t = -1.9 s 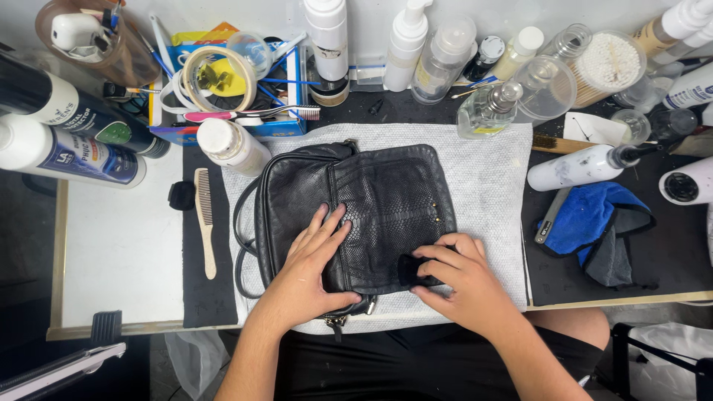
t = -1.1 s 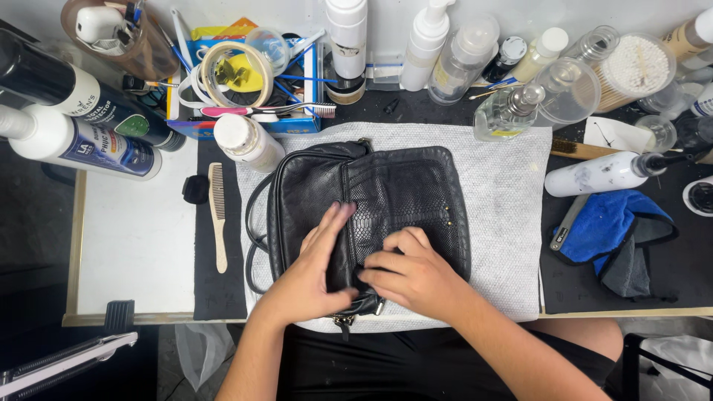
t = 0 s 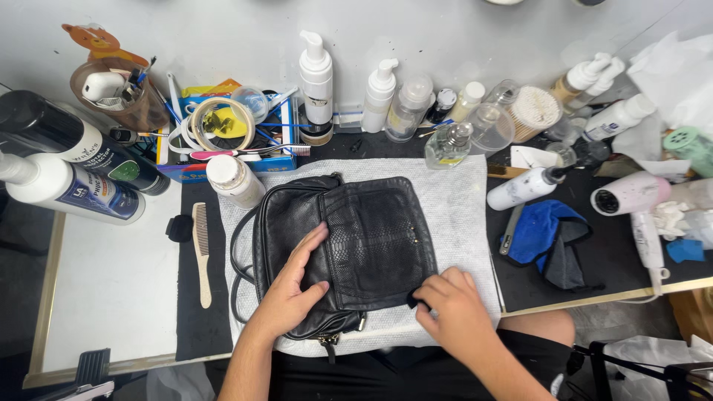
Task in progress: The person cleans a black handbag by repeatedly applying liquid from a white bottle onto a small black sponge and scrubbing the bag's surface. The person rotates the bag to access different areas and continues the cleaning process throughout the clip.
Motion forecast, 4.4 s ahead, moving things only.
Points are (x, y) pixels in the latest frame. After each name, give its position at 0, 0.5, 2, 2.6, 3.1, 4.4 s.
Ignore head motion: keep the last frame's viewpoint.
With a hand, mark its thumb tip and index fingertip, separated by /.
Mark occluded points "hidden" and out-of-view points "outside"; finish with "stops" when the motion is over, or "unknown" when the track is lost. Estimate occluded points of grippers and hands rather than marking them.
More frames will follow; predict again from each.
small black sponge: (416, 300) (475, 274) (343, 232) (333, 230) (327, 232) (328, 227)
white bottle with black nozzle: (522, 188) (522, 188) (522, 188) (444, 221) (402, 202) (401, 202)
black leather handbag: (340, 252) (347, 256) (335, 267) stops
left hand: (325, 288)/(326, 231) (446, 234)/(396, 194) (350, 247)/(334, 217) (342, 250)/(324, 218) (338, 249)/(320, 217) (337, 245)/(320, 213)
right hand: (421, 307)/(418, 296) (480, 282)/(482, 266) (521, 214)/(582, 193) (444, 237)/(462, 200) (410, 222)/(394, 189) (411, 214)/(392, 190)

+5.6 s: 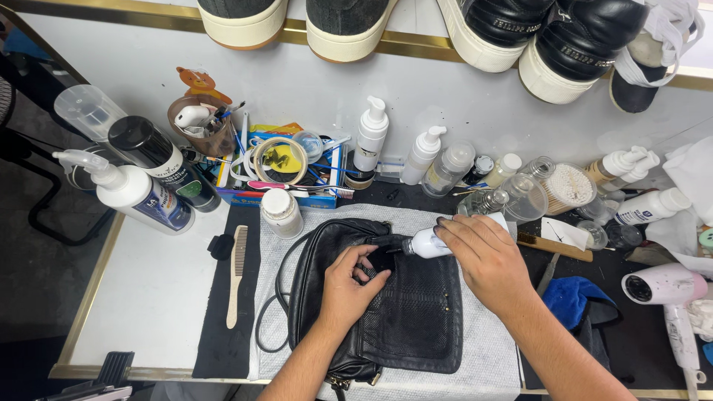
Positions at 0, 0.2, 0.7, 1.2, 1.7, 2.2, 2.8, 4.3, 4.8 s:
small black sponge: (381, 260) (382, 259) (381, 260) (383, 258) (384, 259) (391, 264) (403, 253) (399, 322) (410, 263)
white bottle with black nozzle: (448, 238) (452, 239) (456, 244) (458, 259) (556, 256) stops
left hand: (387, 275)/(376, 247) (388, 276)/(376, 248) (388, 275)/(376, 247) (386, 272)/(376, 245) (387, 275)/(380, 247) (393, 278)/(379, 252) (373, 276)/(361, 258) (331, 257)/(330, 253) (331, 259)/(330, 253)
right hand: (455, 247)/(442, 229) (458, 245)/(444, 229) (457, 257)/(450, 235) (457, 275)/(471, 248) (538, 263)/(569, 252) (543, 292)/(573, 288) (406, 262)/(407, 251) (393, 326)/(389, 308) (402, 272)/(406, 258)

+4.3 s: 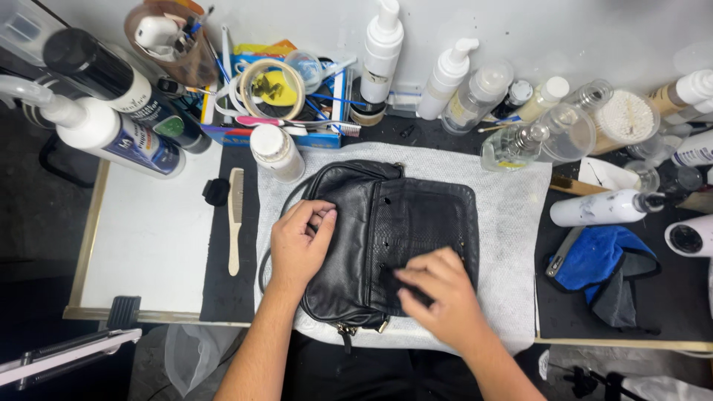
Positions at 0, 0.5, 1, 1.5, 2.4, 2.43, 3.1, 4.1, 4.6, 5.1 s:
small black sponge: (410, 290) (427, 222) (398, 197) (394, 226) (386, 225) (387, 232) (379, 281) (397, 223) (409, 277) (404, 258)
right hand: (403, 292)/(400, 273) (417, 231)/(422, 215) (395, 207)/(400, 192) (396, 233)/(392, 223) (388, 239)/(384, 220) (389, 247)/(383, 230) (380, 281)/(374, 276) (396, 233)/(397, 225) (407, 281)/(407, 273) (401, 261)/(401, 254)

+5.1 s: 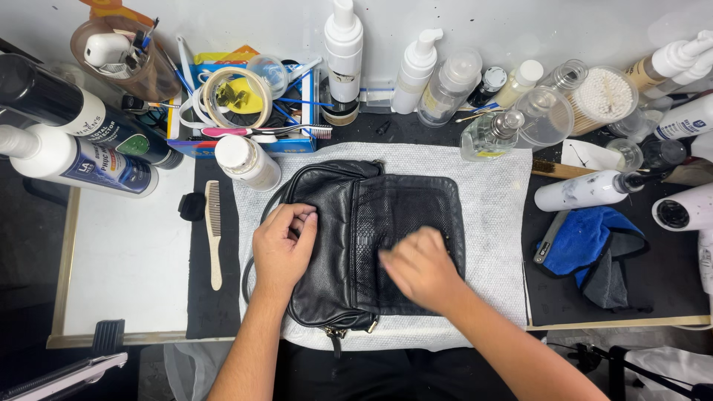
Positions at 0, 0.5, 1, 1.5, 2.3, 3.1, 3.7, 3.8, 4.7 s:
small black sponge: (385, 256) (390, 221) (390, 252) (367, 295) (379, 306) (356, 238) (374, 186) (378, 183) (417, 188)
right hand: (383, 260)/(383, 253) (391, 222)/(391, 213) (391, 260)/(389, 251) (371, 302)/(365, 297) (380, 318)/(379, 309) (351, 244)/(355, 239) (376, 190)/(376, 182) (374, 190)/(375, 181) (417, 190)/(414, 185)

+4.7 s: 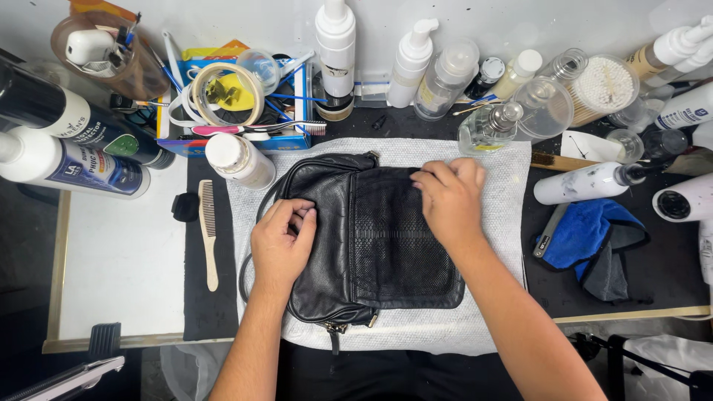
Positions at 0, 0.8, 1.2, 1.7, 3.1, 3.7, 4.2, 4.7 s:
small black sponge: (418, 180) (410, 199) (379, 275) (360, 253) (375, 184) (417, 289) (394, 231) (467, 254)
left hand: (312, 212)/(310, 206) (391, 293)/(363, 202) (363, 309)/(361, 200) (328, 267)/(324, 178) (336, 255)/(342, 198) (348, 251)/(357, 209) (391, 265)/(383, 209) (448, 291)/(442, 235)
right hand: (418, 183)/(415, 177) (410, 204)/(408, 195) (385, 274)/(382, 270) (361, 266)/(361, 249) (376, 197)/(375, 187) (425, 297)/(421, 293) (401, 241)/(400, 233) (487, 256)/(477, 245)

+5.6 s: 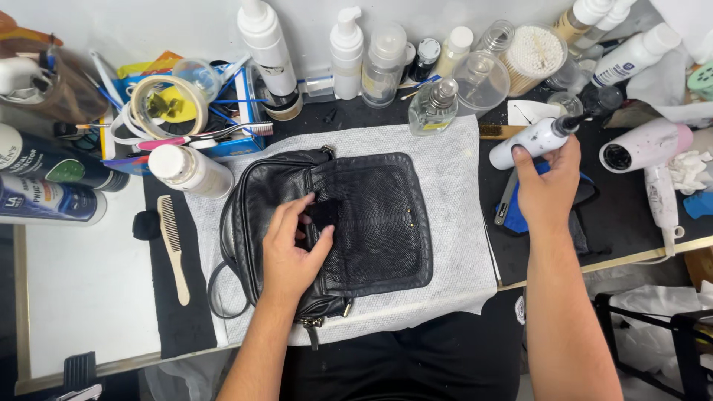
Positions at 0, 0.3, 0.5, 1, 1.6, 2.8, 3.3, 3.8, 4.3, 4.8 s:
small black sponge: (323, 214) (327, 217) (329, 218) (330, 222) (332, 222) (335, 220) (337, 218) (338, 216) (357, 226) (342, 163)
white bottle with black nozzle: (533, 141) (493, 165) (417, 195) (387, 187) (379, 190) (395, 185) (526, 150) (527, 144) (516, 142) (516, 142)
left hand: (330, 230)/(312, 197) (334, 232)/(316, 204) (337, 234)/(318, 202) (334, 238)/(326, 203) (335, 238)/(324, 209) (336, 239)/(319, 195) (337, 237)/(318, 196) (336, 235)/(319, 198) (352, 242)/(339, 199) (326, 232)/(316, 208)
right hand: (516, 152)/(553, 124) (472, 184)/(499, 146) (420, 214)/(417, 178) (395, 199)/(366, 183) (384, 203)/(359, 188) (397, 198)/(379, 179) (511, 158)/(548, 140) (512, 154)/(557, 124) (373, 238)/(373, 215) (348, 177)/(352, 159)

